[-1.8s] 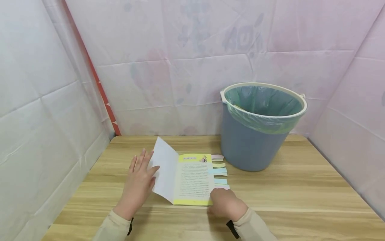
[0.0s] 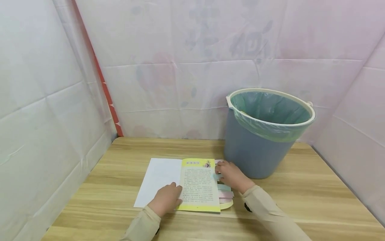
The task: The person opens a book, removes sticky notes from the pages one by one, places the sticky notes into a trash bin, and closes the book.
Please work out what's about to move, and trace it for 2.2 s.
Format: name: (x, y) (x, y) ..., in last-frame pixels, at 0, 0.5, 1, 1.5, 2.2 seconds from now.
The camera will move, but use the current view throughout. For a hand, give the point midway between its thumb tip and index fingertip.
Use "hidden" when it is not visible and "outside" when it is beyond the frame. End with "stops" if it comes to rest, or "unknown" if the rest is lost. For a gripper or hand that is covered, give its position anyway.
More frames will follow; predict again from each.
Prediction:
light blue sticky strip: (216, 176) (215, 176) (215, 175) (216, 165) (277, 107)
right hand: (226, 180) (225, 178) (224, 175) (227, 166) (295, 108)

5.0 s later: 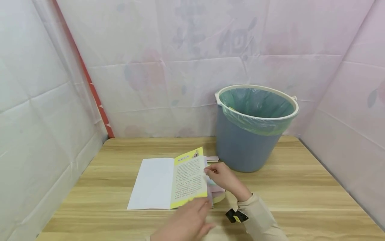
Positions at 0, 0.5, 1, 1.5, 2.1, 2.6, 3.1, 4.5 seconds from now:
pink sticky strip: (217, 189) (217, 189) (217, 189) (210, 188) (208, 188) (211, 171) (257, 110) hidden
left hand: (217, 215) (203, 203) (181, 196) (184, 200) stops
right hand: (211, 174) (205, 169) (216, 178) (220, 193) (218, 190) (222, 174) (271, 114) (280, 113)

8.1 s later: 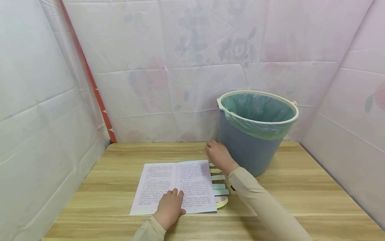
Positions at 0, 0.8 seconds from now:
pale pink sticky strip: (203, 151) (254, 107)
right hand: (214, 152) (269, 107)

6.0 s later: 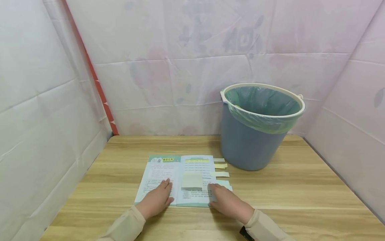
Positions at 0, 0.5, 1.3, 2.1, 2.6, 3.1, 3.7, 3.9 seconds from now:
pale green square sticky note: (192, 180) (189, 179) (190, 173) (198, 165) (203, 150) (235, 112) (266, 105) (266, 107)
right hand: (215, 199) (204, 184) (207, 180) (215, 171) (223, 157) (261, 119) (288, 104) (287, 105)

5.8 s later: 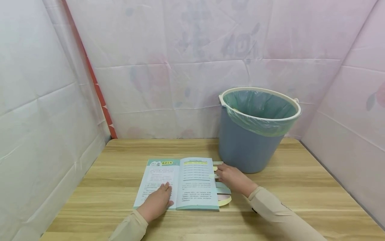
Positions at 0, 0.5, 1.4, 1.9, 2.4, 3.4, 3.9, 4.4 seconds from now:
pale green sticky strip: (214, 176) (213, 176) (213, 173) (214, 164) (217, 150) (254, 103) (265, 103) hidden
right hand: (224, 181) (225, 179) (225, 176) (227, 168) (231, 153) (271, 106) (280, 104) (279, 106)

